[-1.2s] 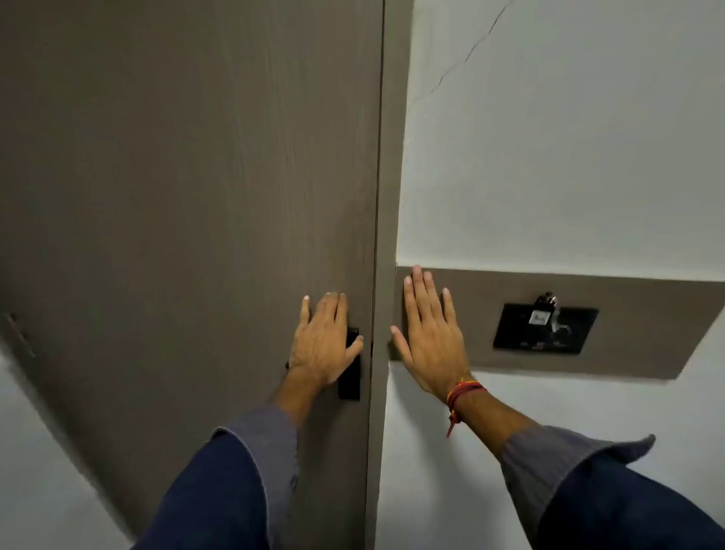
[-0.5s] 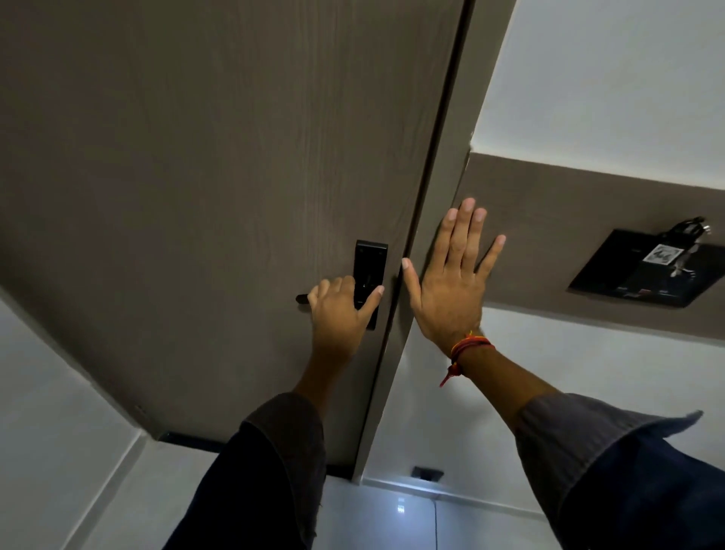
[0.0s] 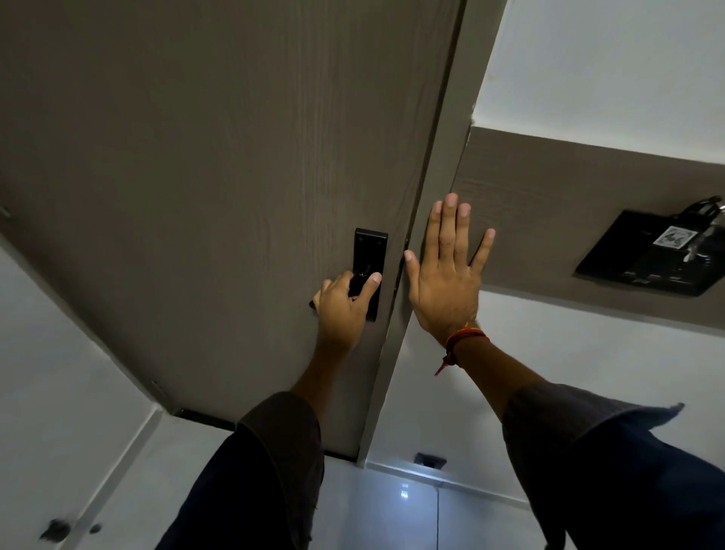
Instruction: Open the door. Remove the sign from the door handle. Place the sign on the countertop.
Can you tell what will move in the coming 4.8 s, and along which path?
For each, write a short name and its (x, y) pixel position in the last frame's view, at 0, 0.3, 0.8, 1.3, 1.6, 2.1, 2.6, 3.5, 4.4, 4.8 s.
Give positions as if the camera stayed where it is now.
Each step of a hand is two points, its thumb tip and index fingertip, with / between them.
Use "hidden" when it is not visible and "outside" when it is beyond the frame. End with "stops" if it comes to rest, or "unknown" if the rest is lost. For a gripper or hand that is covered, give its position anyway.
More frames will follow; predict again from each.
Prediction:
brown wooden door: (249, 193) (225, 191) (219, 203) (177, 240) (158, 269) (107, 281) (52, 246) (79, 435) stops
white do-not-disturb hanger sign: hidden hidden hidden (529, 509) (529, 509) (348, 455) (305, 381) outside outside outside
left hand: (374, 278)/(362, 285) (367, 299)/(339, 298) (353, 337)/(298, 323) (316, 399)/(239, 382) (294, 442)/(204, 417) (264, 491)/(167, 442) (225, 437)/(102, 370) (649, 280)/(659, 261) outside outside
right hand: (412, 246)/(447, 206) (414, 250)/(444, 204) (412, 264)/(443, 206) (351, 335)/(362, 245) (329, 383)/(323, 271) (248, 354)/(261, 338) (246, 278)/(262, 298) outside outside outside

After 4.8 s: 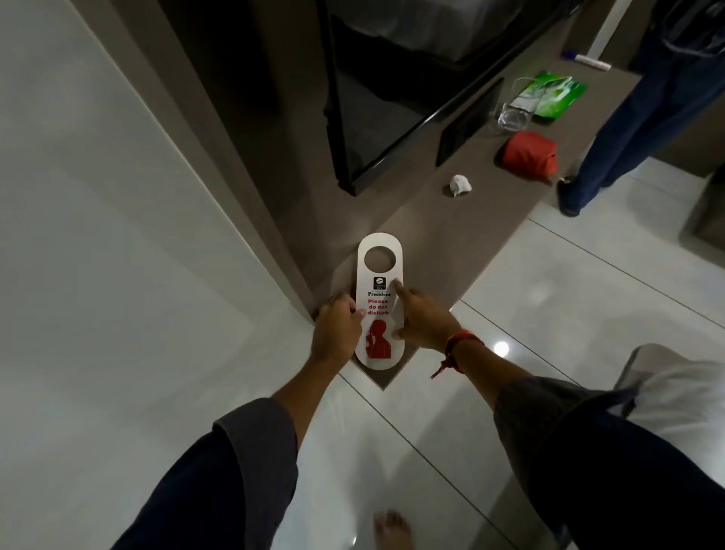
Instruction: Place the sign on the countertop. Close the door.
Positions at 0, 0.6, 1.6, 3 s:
left hand: (369, 311)/(358, 311) (355, 320)/(355, 284) unknown
right hand: (394, 336)/(393, 281) (381, 320)/(392, 270) unknown

